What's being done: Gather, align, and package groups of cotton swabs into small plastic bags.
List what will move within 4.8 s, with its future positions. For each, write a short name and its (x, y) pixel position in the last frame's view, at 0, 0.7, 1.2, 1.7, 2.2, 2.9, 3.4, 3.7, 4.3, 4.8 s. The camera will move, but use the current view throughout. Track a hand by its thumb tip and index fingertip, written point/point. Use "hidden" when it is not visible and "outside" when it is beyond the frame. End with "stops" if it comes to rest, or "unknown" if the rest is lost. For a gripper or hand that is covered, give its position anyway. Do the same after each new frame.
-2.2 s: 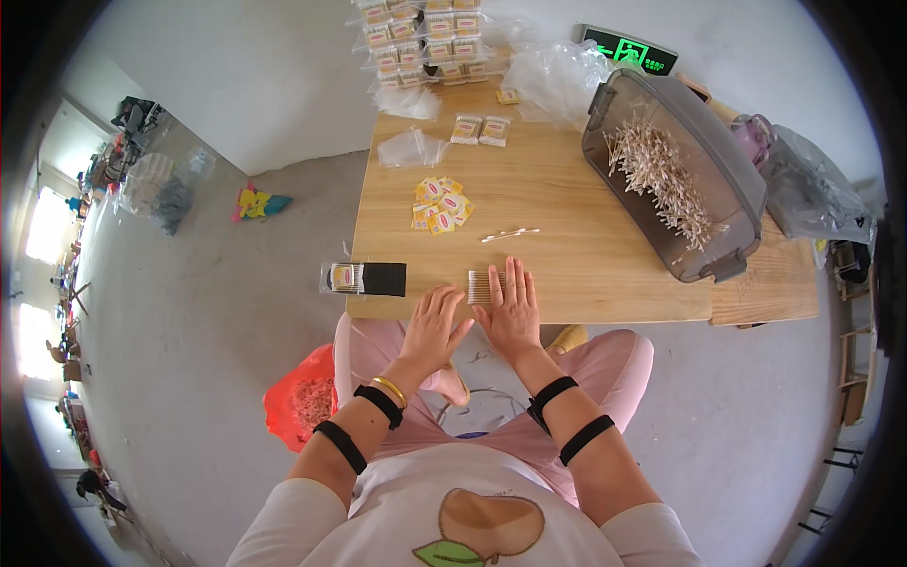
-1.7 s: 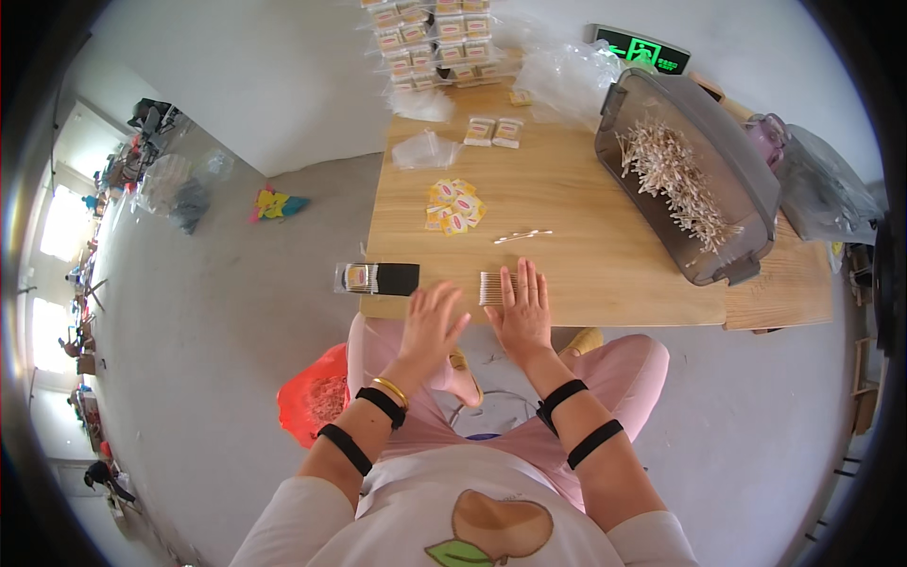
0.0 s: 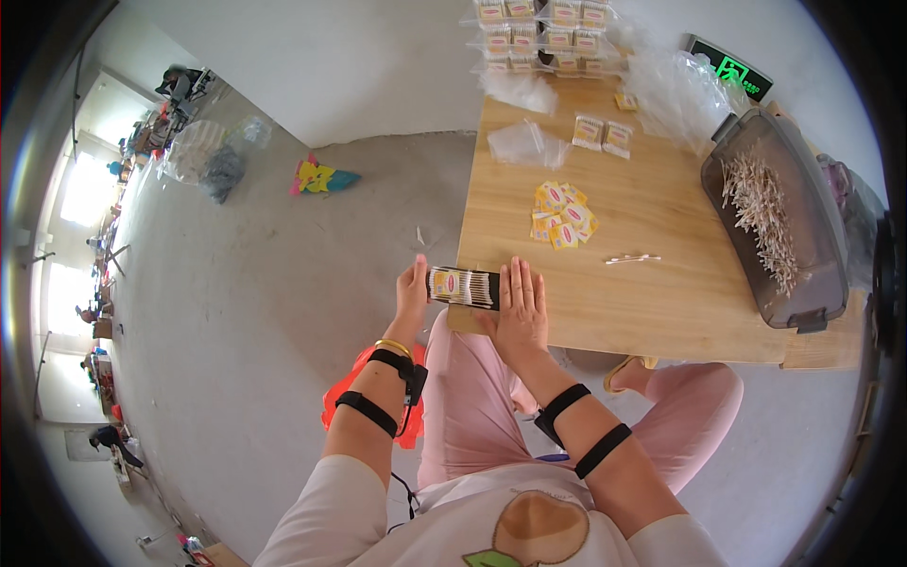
small group of cotton swabs: (632, 258) (628, 255) (630, 265) (632, 275) (633, 277) (636, 287) stops
left hand: (425, 254)/(432, 281) (396, 259)/(398, 259) (615, 309)/(616, 266) (602, 313)/(609, 269) (601, 314)/(609, 270) (605, 315)/(615, 277) stops
right hand: (473, 313)/(504, 265) (595, 264)/(605, 233) (628, 276)/(625, 271) (737, 207)/(764, 214) (696, 238)/(701, 243) (662, 277)/(670, 274) (639, 283)/(639, 277) (654, 258)/(653, 253) (658, 288)/(664, 287) (668, 286)/(675, 285)

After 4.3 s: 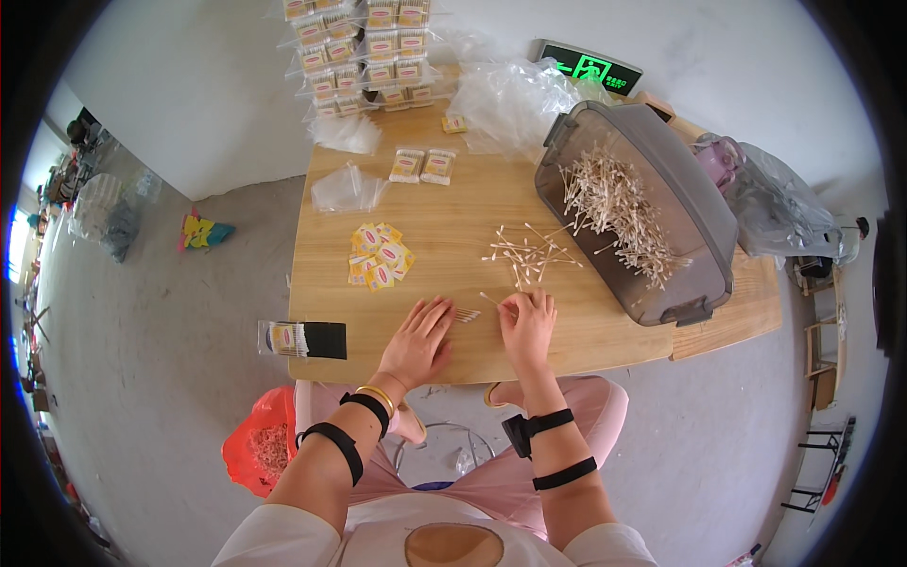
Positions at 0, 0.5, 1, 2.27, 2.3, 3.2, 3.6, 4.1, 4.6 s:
small group of cotton swabs: (463, 316) (459, 318) (455, 320) (458, 319) (458, 319) (458, 319) (455, 319) (456, 318) (436, 313)
right hand: (502, 308)/(507, 306) (513, 304)/(520, 302) (510, 280)/(520, 277) (533, 293)/(540, 298) (534, 293)/(542, 299) (480, 295)/(485, 292) (523, 288)/(526, 281) (468, 296)/(468, 292) (454, 311)/(449, 298)

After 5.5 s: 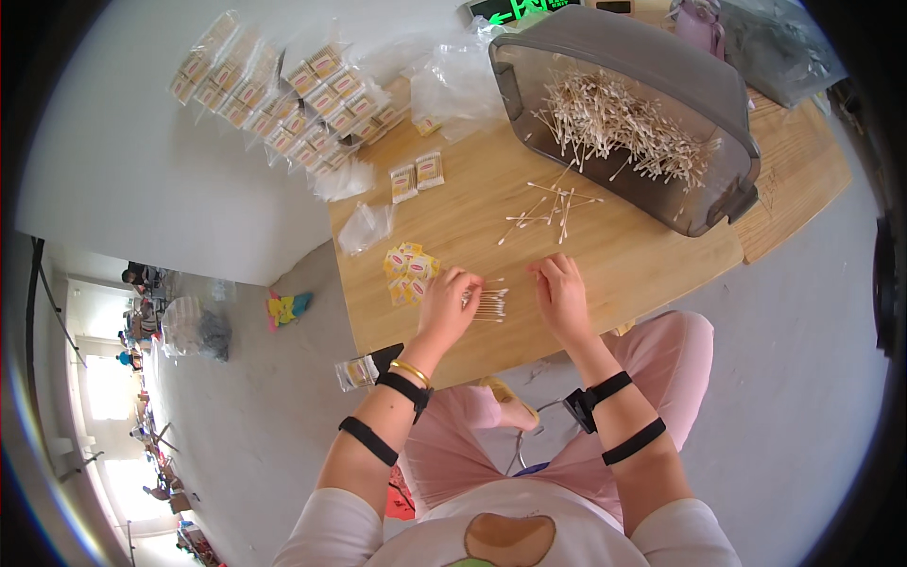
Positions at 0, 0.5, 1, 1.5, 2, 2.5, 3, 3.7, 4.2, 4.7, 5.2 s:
left hand: (478, 291)/(476, 286) (488, 324)/(477, 293) (497, 319)/(467, 274) (488, 294)/(469, 251) (490, 329)/(472, 292) (490, 336)/(452, 288) (485, 352)/(440, 317) (489, 355)/(453, 321) (486, 376)/(469, 340) (491, 374)/(464, 332) (495, 373)/(461, 328)
right hand: (543, 277)/(533, 270) (535, 279)/(530, 275) (532, 280)/(526, 276) (529, 280)/(527, 279) (528, 283)/(525, 279) (521, 301)/(518, 280) (489, 333)/(486, 277) (487, 339)/(480, 291) (486, 339)/(476, 289) stops

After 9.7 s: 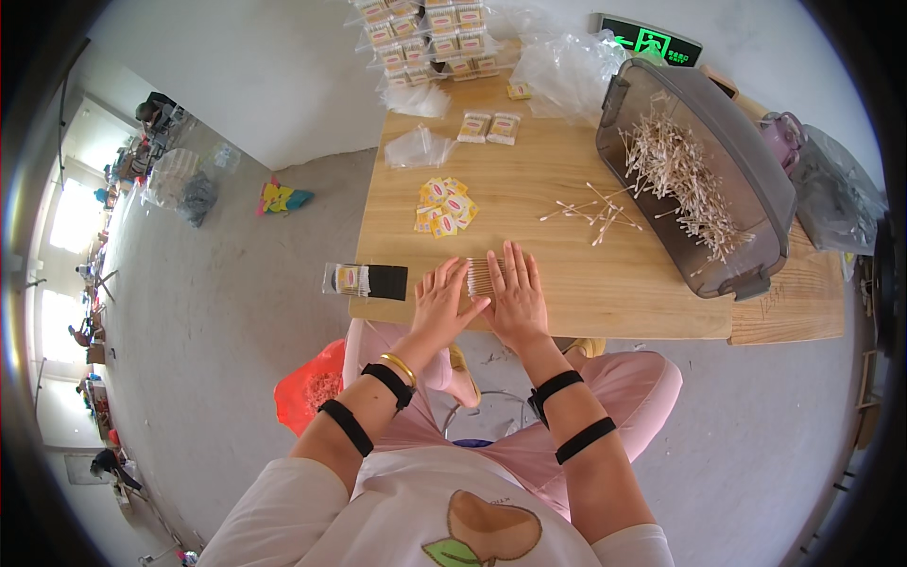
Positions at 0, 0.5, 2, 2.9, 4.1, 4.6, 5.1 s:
small group of cotton swabs: (480, 276) hidden (402, 283) hidden hidden hidden hidden
left hand: (483, 302)/(461, 260) (502, 304)/(487, 263) (360, 264)/(359, 271) (355, 262)/(368, 277) (348, 265)/(359, 283) (339, 268)/(349, 281) (379, 273)/(375, 262)
right hand: (480, 297)/(495, 254) (484, 297)/(496, 259) (399, 299)/(406, 261) (377, 306)/(396, 262) (380, 325)/(392, 277) (368, 322)/(382, 279) (598, 262)/(601, 252)

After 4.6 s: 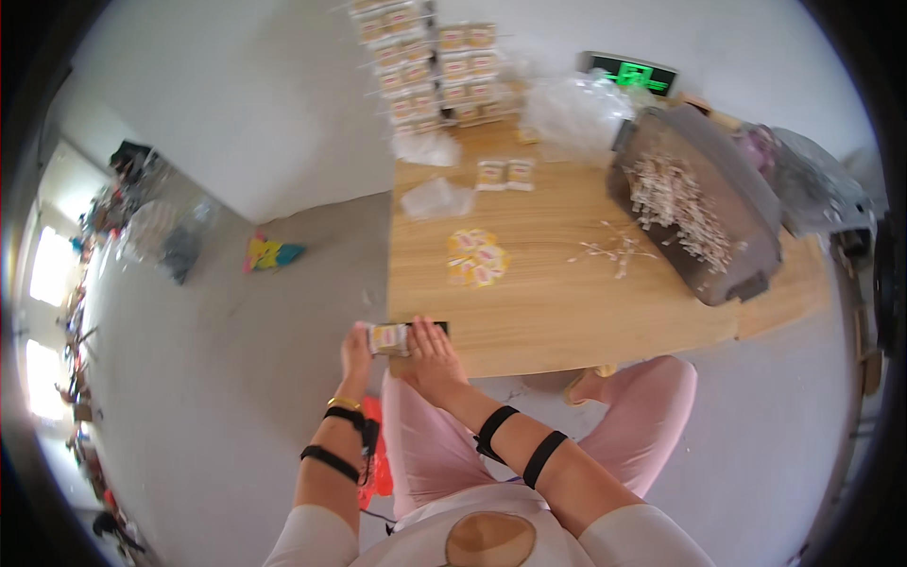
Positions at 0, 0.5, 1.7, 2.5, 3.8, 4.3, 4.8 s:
left hand: (358, 322)/(368, 334) (414, 325)/(406, 314) (550, 349)/(551, 305) stops
right hand: (403, 375)/(412, 330) (618, 287)/(620, 278) (622, 299)/(627, 289) (598, 256)/(601, 253) (573, 278)/(575, 275) (631, 276)/(637, 270) (628, 275)/(631, 274)

